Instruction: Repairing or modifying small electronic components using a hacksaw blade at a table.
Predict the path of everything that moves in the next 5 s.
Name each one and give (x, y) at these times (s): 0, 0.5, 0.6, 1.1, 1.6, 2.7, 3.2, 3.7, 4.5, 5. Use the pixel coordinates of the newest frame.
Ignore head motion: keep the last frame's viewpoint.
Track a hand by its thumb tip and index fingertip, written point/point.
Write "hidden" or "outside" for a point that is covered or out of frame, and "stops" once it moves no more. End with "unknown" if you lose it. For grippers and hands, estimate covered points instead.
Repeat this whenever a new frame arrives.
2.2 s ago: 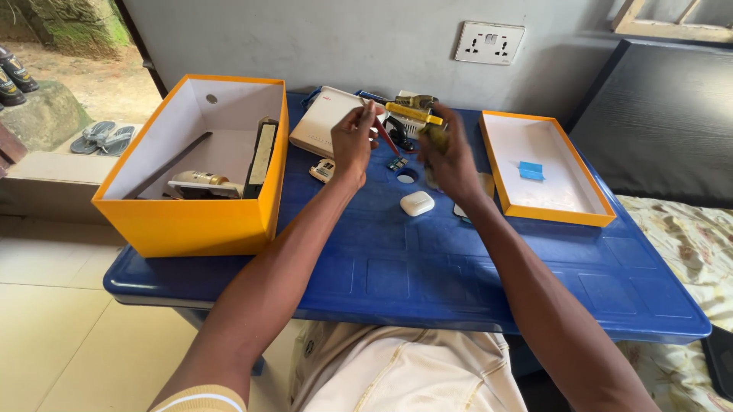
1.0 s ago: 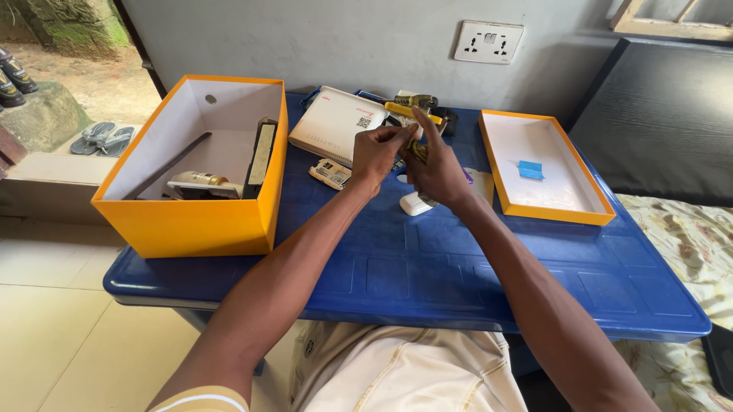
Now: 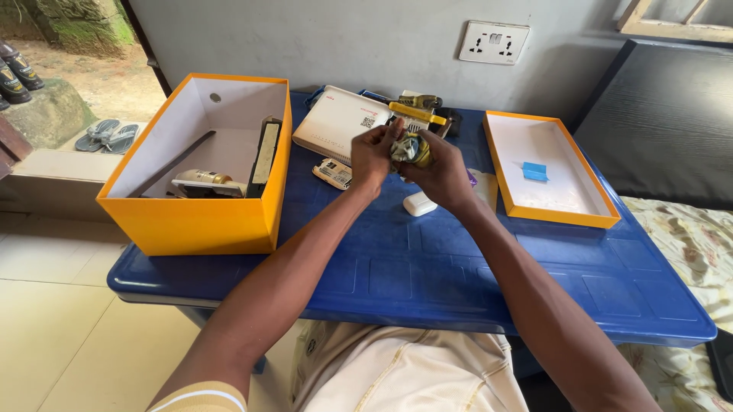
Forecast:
green and yellow patterned cloth: (410, 149) (443, 129) (452, 126) (443, 130) (480, 119) (474, 128) (467, 129) (448, 142) (451, 140) (433, 142)
thin red pen-like tool: hidden hidden hidden hidden (420, 147) (428, 140) (430, 143) (447, 127) (448, 130) (419, 130)
left hand: (402, 122)/(406, 138) (409, 126)/(415, 122) (413, 128)/(420, 128) (412, 144)/(422, 135) (418, 139)/(427, 137) (423, 143)/(433, 141) (426, 145)/(436, 155) (428, 145)/(441, 144) (434, 158)/(435, 176) (420, 128)/(423, 125)
right hand: (398, 166)/(403, 140) (426, 136)/(434, 116) (436, 129)/(443, 114) (430, 134)/(441, 117) (473, 115)/(481, 105) (476, 113)/(474, 110) (465, 118)/(462, 113) (445, 130)/(442, 127) (444, 132)/(446, 128) (417, 151)/(427, 127)

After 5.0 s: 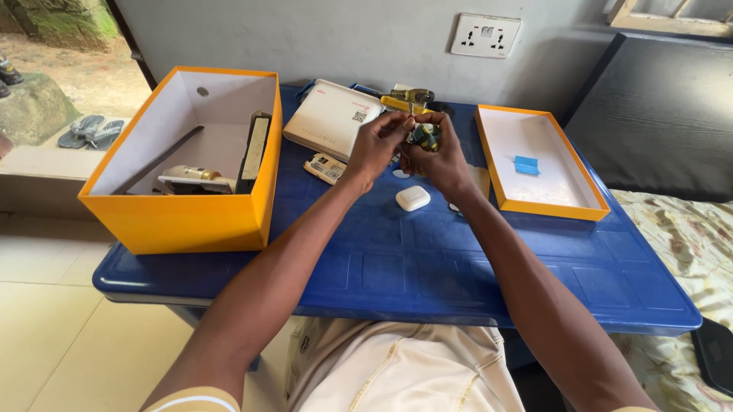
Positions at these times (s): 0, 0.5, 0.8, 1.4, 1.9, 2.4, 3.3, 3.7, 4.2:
green and yellow patterned cloth: (424, 136) (410, 147) (437, 123) (435, 125) (469, 116) (463, 116) (460, 120) (460, 122) (451, 124)
thin red pen-like tool: (410, 124) (382, 130) (379, 128) (404, 153) (419, 140) (420, 140) (419, 138) (420, 139) (420, 145)
left hand: (411, 122)/(414, 119) (375, 105)/(375, 114) (373, 103)/(374, 114) (410, 131)/(423, 117) (421, 147)/(431, 129) (423, 148)/(435, 141) (417, 148)/(420, 139) (416, 146)/(423, 139) (417, 144)/(428, 136)
right hand: (408, 146)/(418, 121) (394, 161)/(403, 137) (416, 127)/(433, 112) (414, 127)/(436, 115) (450, 109)/(474, 103) (442, 115)/(468, 108) (442, 117)/(465, 109) (442, 120)/(465, 112) (434, 123)/(456, 115)

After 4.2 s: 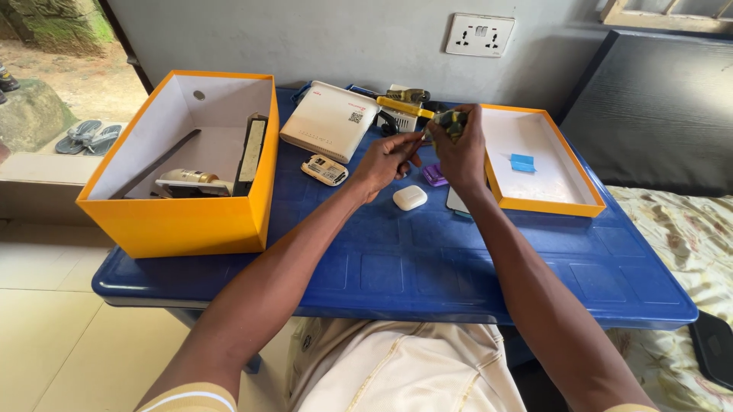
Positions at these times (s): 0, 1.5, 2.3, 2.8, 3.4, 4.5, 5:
green and yellow patterned cloth: (448, 124) (461, 129) (444, 137) (463, 131) (436, 135) (417, 145) (427, 139)
thin red pen-like tool: (417, 145) (427, 148) (431, 134) (435, 144) (422, 123) (395, 128) (399, 128)
left hand: (414, 145)/(425, 136) (423, 151)/(429, 162) (424, 152)/(421, 163) (426, 160)/(429, 172) (408, 132)/(408, 135) (389, 123)/(403, 122) (392, 114)/(406, 116)
right hand: (431, 123)/(453, 115) (448, 115)/(464, 114) (427, 130)/(444, 126) (443, 119)/(464, 112) (414, 139)/(439, 117) (398, 150)/(413, 131) (406, 143)/(422, 121)

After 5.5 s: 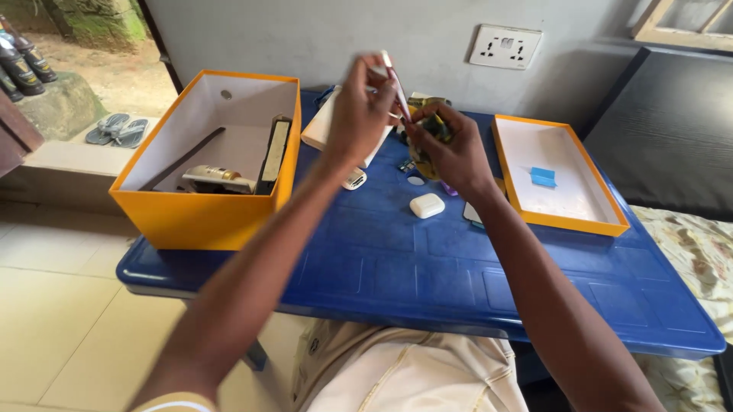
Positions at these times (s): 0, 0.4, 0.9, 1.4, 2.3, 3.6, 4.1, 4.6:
green and yellow patterned cloth: (428, 135) (297, 163) (302, 166) (483, 173) (467, 172) (470, 174) (469, 174) (486, 173)
thin red pen-like tool: (399, 93) (245, 160) (188, 151) hidden hidden hidden hidden hidden
small circuit board: (408, 166) (408, 166) (408, 166) (408, 166) hidden (418, 173) (417, 173) (429, 177)
left hand: (393, 79)/(389, 65) (226, 161)/(225, 154) (218, 164)/(228, 156) (551, 257)/(588, 268) (444, 160)/(444, 156) (419, 176)/(417, 151) (413, 173)/(419, 159) (439, 179)/(436, 169)
right hand: (409, 130)/(412, 123) (282, 176)/(277, 166) (281, 178)/(285, 176) (465, 151)/(443, 151) (475, 137)/(461, 150) (469, 146)/(469, 164) (468, 145)/(468, 163) (492, 136)/(489, 151)

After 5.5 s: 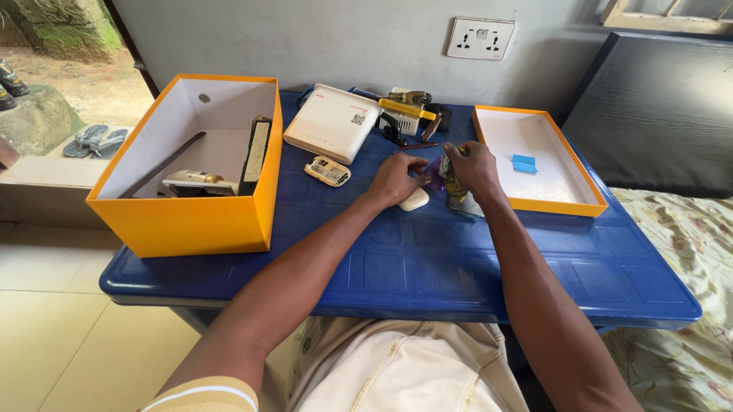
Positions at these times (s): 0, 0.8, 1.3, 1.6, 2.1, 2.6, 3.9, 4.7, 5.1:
green and yellow patterned cloth: (454, 183) (447, 156) (444, 158) (444, 157) (444, 158) (447, 152) (440, 138) (421, 148) (409, 152)
purple plastic case: (433, 174) (424, 154) (423, 155) (424, 155) (423, 156) (418, 145) (408, 135) (395, 142) (390, 132)
left hand: (431, 181)/(427, 162) (430, 165)/(428, 139) (430, 168)/(423, 143) (429, 168)/(423, 143) (429, 168)/(423, 143) (420, 156)/(412, 134) (405, 123)/(408, 116) (395, 116)/(401, 116) (392, 122)/(394, 118)
right hand: (444, 145)/(455, 157) (447, 121)/(447, 130) (444, 122)/(441, 132) (443, 122)/(441, 132) (444, 122)/(441, 132) (460, 116)/(454, 124) (430, 137)/(437, 125) (405, 144)/(420, 128) (399, 151)/(410, 140)

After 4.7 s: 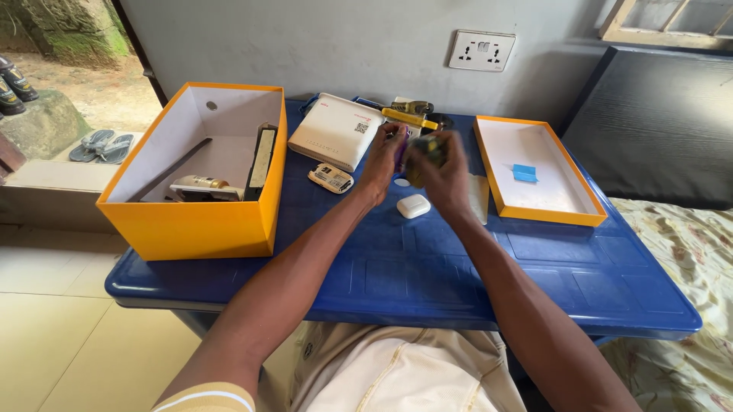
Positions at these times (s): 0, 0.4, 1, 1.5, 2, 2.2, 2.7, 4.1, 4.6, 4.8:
green and yellow patterned cloth: (425, 158) (414, 162) (417, 164) (420, 162) (426, 159) (451, 146) (428, 154) (442, 152) (421, 164) (438, 155)
purple plastic case: (401, 152) (396, 142) (405, 142) (402, 142) (405, 139) (417, 152) (407, 154) (415, 153) (404, 155) (412, 151)
left hand: (400, 126)/(406, 126) (397, 132)/(400, 128) (399, 133)/(401, 128) (404, 136)/(404, 130) (411, 133)/(410, 129) (426, 159)/(424, 134) (416, 160)/(411, 135) (421, 167)/(422, 140) (413, 157)/(425, 131) (416, 158)/(420, 135)
right hand: (410, 154)/(424, 139) (404, 161)/(415, 150) (405, 161)/(416, 152) (409, 159)/(422, 151) (415, 155)/(426, 147) (435, 145)/(452, 128) (424, 160)/(421, 143) (429, 159)/(432, 139) (424, 167)/(412, 149) (436, 159)/(427, 143)

